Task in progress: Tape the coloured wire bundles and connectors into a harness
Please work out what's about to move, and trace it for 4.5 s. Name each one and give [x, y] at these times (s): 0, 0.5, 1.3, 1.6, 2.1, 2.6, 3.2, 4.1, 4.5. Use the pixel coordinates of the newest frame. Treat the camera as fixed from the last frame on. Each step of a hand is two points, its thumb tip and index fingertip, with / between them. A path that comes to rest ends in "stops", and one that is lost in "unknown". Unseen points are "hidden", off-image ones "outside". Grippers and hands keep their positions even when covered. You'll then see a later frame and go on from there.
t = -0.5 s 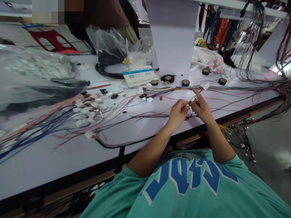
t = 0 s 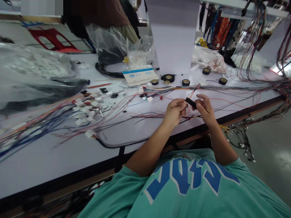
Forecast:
black tape roll: [191, 103] [186, 99] [190, 105] [189, 100] [189, 105] [172, 118] [199, 93] [196, 91] [202, 96]
coloured wire harness with white connectors: [188, 114] [190, 114] [185, 113] [188, 113] [185, 111] [177, 109] [188, 108] [191, 111] [188, 110]
left hand: [189, 104]/[184, 102] [193, 106]/[188, 107] [185, 101]/[184, 100] [190, 103]/[187, 103] [185, 102]/[184, 103] [171, 96]/[171, 101] [189, 104]/[188, 101] [192, 108]/[194, 104] [190, 105]/[190, 102]
right hand: [195, 104]/[193, 96] [187, 101]/[185, 99] [189, 110]/[189, 102] [189, 103]/[186, 98] [184, 104]/[180, 101] [171, 123]/[170, 125] [194, 90]/[194, 92] [195, 83]/[197, 85] [199, 91]/[197, 90]

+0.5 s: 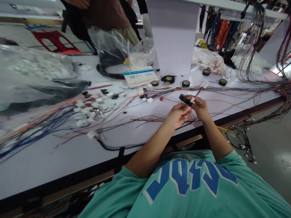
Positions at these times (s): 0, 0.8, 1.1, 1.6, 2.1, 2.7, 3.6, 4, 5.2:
black tape roll: [186, 100] [190, 106] [189, 101] [188, 106] [171, 119] [198, 94] [196, 92] [201, 97] [197, 106]
coloured wire harness with white connectors: [189, 115] [185, 114] [187, 114] [184, 112] [177, 110] [188, 109] [191, 112] [188, 111] [191, 112]
left hand: [192, 107]/[187, 108] [185, 102]/[184, 101] [190, 104]/[187, 104] [185, 103]/[183, 104] [171, 97]/[170, 102] [188, 104]/[188, 102] [192, 109]/[194, 104] [189, 106]/[189, 103] [192, 105]/[191, 107]
right hand: [187, 102]/[185, 100] [188, 112]/[189, 103] [189, 104]/[186, 99] [184, 105]/[180, 102] [170, 124]/[170, 126] [194, 91]/[194, 93] [195, 84]/[196, 86] [199, 92]/[197, 91] [192, 107]/[190, 96]

